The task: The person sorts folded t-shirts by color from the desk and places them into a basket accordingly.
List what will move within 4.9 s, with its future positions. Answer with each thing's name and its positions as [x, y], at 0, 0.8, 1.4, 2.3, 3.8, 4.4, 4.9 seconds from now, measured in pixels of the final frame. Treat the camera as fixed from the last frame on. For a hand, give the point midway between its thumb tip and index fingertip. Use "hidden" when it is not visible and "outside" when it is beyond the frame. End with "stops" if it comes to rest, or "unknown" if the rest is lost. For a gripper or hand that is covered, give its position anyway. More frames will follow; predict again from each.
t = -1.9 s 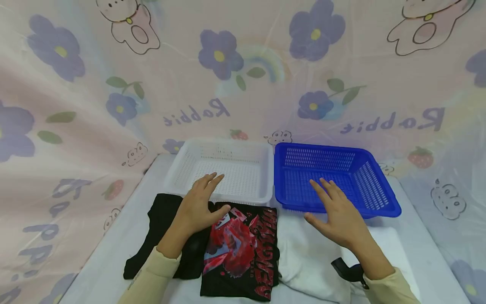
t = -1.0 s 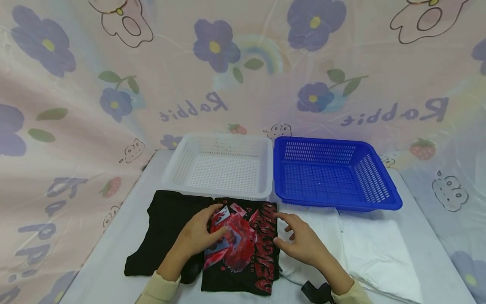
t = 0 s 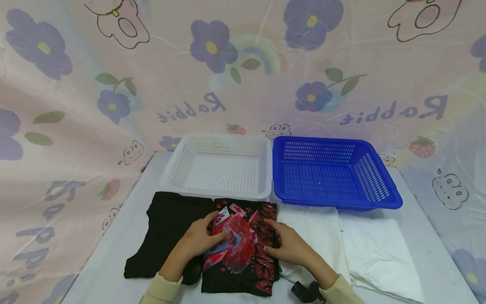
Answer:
black t-shirt with red print: [240, 247] [240, 247] [240, 247] [239, 248] [237, 237] [231, 187] [226, 160]
left hand: [225, 223] [231, 233] [230, 234] [230, 232] [221, 222] [212, 178] [207, 150]
right hand: [265, 236] [261, 239] [259, 242] [253, 240] [262, 229] [257, 181] [248, 155]

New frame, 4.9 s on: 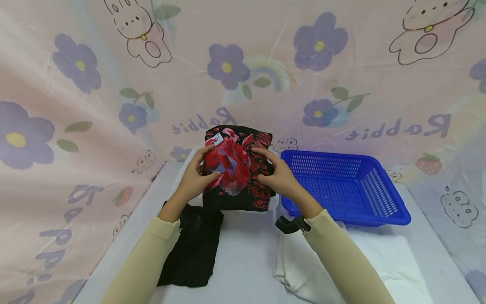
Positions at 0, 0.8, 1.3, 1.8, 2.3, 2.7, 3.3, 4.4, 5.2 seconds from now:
black t-shirt with red print: [237, 168] [234, 169] [232, 173] [232, 175] [232, 178] stops
left hand: [218, 159] [220, 157] [220, 162] [218, 168] [219, 175] [217, 178] [215, 175] [192, 191] [162, 232]
right hand: [257, 164] [251, 166] [249, 170] [248, 176] [248, 182] [249, 184] [250, 184] [226, 206] [213, 240]

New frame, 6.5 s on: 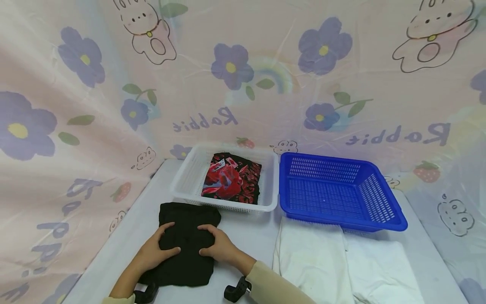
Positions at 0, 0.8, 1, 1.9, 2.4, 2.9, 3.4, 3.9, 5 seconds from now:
plain black t-shirt: [186, 245] [186, 250] [187, 250] [191, 219] [214, 175] [230, 169] [232, 176] stops
left hand: [178, 237] [181, 237] [181, 238] [180, 215] [204, 169] [222, 157] [225, 169] [225, 174] [230, 162]
right hand: [199, 241] [196, 243] [196, 242] [205, 214] [228, 172] [241, 162] [243, 172] [245, 180] [249, 170]

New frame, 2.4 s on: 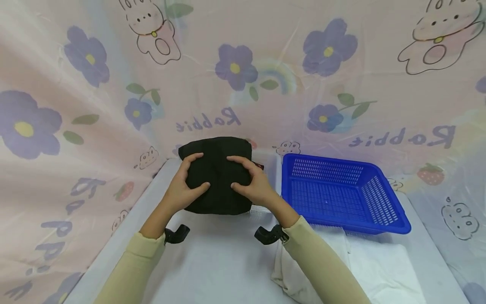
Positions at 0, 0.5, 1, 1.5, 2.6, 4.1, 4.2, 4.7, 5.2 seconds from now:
plain black t-shirt: [217, 176] [232, 169] [234, 177] stops
left hand: [207, 169] [225, 157] [228, 169] [227, 175] [232, 163] [276, 215] [278, 222] [286, 238] [288, 245]
right hand: [231, 172] [244, 163] [245, 172] [247, 181] [251, 171] [329, 223] [335, 231] [344, 255] [336, 257]

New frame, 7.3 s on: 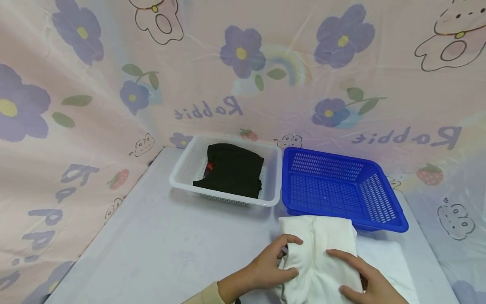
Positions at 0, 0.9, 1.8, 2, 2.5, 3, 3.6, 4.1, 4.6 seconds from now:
off-white folded t-shirt: [319, 265] [338, 220] [341, 182] [340, 180] [335, 183] [333, 188] [330, 194] stops
left hand: [303, 259] [316, 209] [324, 171] [323, 172] [321, 175] [322, 180] [316, 189] [313, 197] [314, 188]
right hand: [335, 269] [356, 224] [357, 178] [355, 176] [351, 179] [350, 186] [347, 191] [349, 201] [352, 199]

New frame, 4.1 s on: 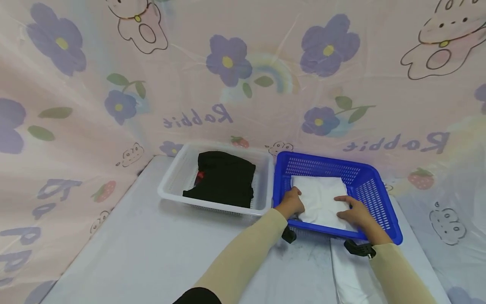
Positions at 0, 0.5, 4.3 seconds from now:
white folded t-shirt: [357, 278] [357, 278] [367, 285]
left hand: [305, 204] [306, 195] [362, 284]

